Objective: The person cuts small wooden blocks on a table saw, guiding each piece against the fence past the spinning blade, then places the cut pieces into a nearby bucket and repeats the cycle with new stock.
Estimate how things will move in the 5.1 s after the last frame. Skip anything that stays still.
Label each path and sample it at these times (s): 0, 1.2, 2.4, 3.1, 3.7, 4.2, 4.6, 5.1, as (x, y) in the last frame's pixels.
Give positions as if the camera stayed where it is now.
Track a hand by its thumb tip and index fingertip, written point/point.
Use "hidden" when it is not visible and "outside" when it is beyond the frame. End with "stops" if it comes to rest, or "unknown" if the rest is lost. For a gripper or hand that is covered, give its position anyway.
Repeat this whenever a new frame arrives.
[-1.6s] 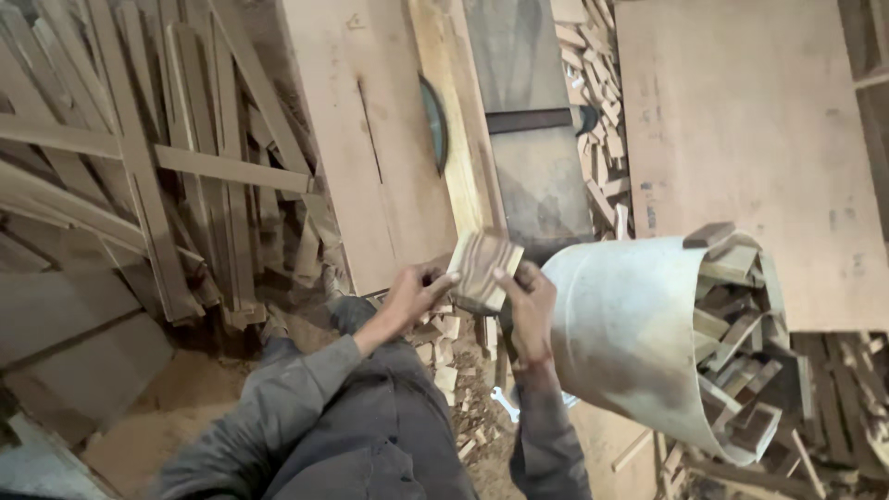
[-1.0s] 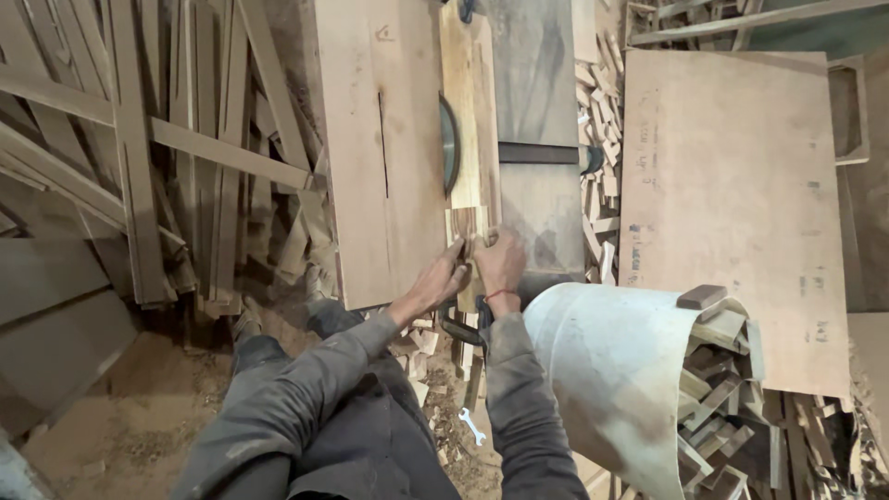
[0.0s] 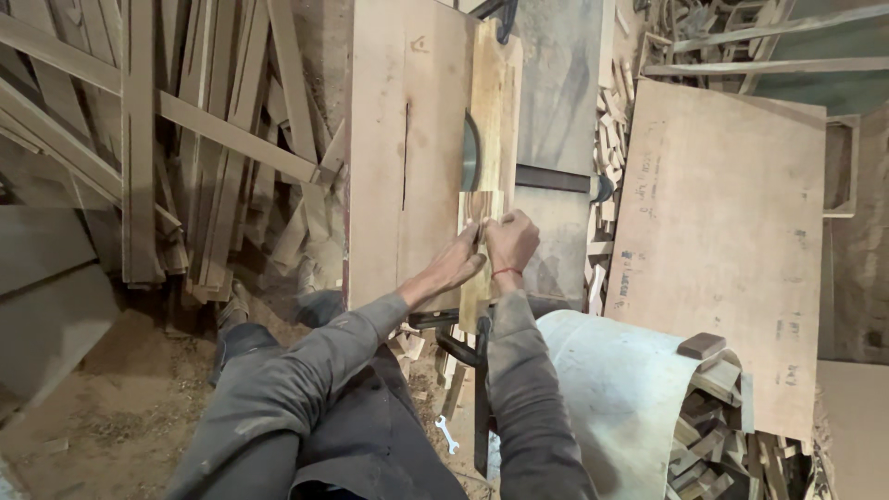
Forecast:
small striped wooden block: (481, 212) (495, 170) (429, 144) (461, 301) (475, 255) (478, 227) (480, 216) (483, 202)
thin wooden offcut strip: hidden (469, 177) (442, 169) hidden hidden hidden hidden hidden
left hand: (482, 258)/(482, 227) (495, 256)/(497, 216) (430, 153)/(414, 146) (433, 310)/(436, 302) (468, 295)/(470, 258) (478, 280)/(477, 249) (482, 269)/(479, 227) (485, 264)/(485, 227)
right hand: (490, 219)/(502, 222) (497, 176)/(509, 178) (468, 340)/(475, 321) (474, 307)/(477, 299) (489, 262)/(493, 263) (492, 230)/(500, 230) (496, 218)/(503, 222) (499, 206)/(506, 207)

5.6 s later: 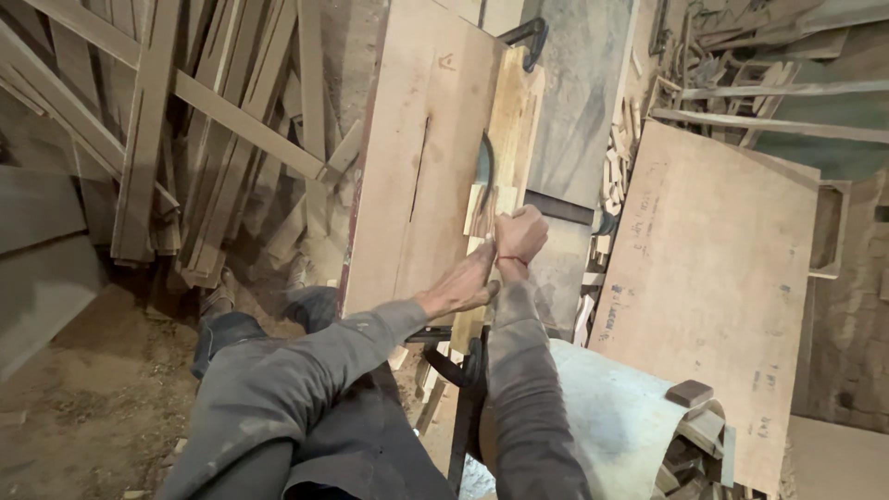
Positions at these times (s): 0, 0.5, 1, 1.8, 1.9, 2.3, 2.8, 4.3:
small striped wooden block: (493, 208) (504, 186) (490, 285) (448, 221) (432, 299) (469, 294) (474, 261) (487, 227)
left hand: (493, 282)/(493, 241) (484, 293)/(481, 251) (446, 303)/(452, 267) (433, 229)/(428, 223) (422, 286)/(420, 281) (434, 295)/(443, 278) (473, 314)/(470, 269) (498, 286)/(494, 242)
right hand: (504, 212)/(512, 215) (509, 188)/(516, 190) (510, 287)/(515, 277) (448, 379)/(457, 358) (455, 367)/(467, 347) (475, 298)/(487, 290) (478, 271)/(491, 275) (494, 228)/(509, 233)

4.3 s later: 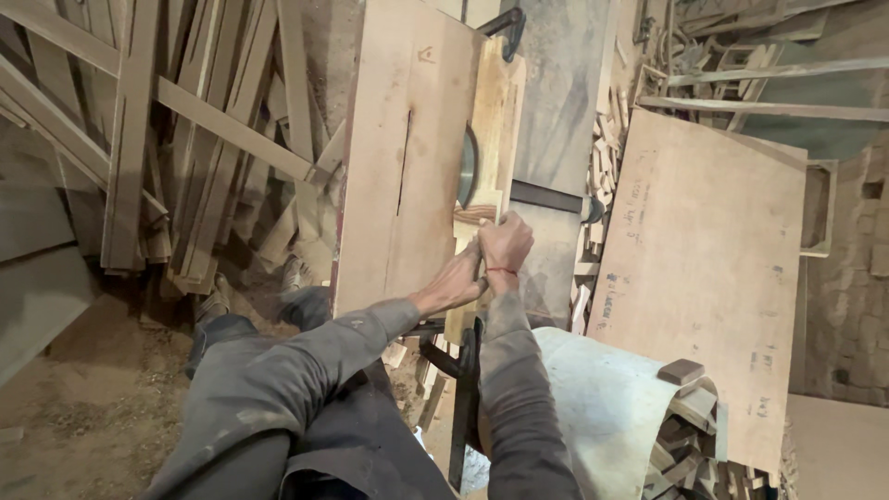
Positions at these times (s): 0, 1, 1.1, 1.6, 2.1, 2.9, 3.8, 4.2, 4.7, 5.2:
small striped wooden block: (476, 219) (487, 187) (486, 195) (456, 261) (441, 304) (448, 302) (466, 271) (462, 266) (468, 241) (472, 221)
left hand: (490, 277)/(484, 234) (497, 250)/(496, 208) (490, 254)/(494, 219) (435, 267)/(436, 253) (423, 303)/(440, 291) (433, 302)/(432, 301) (461, 314)/(467, 280) (467, 325)/(469, 284) (482, 291)/(482, 252) (489, 278)/(482, 236)
right hand: (483, 220)/(499, 224) (483, 192)/(500, 196) (486, 194)/(503, 197) (461, 328)/(470, 310) (431, 319)/(431, 310) (438, 295)/(439, 287) (477, 279)/(485, 279) (473, 273)/(481, 274) (478, 239)/(486, 240) (478, 219)/(490, 225)

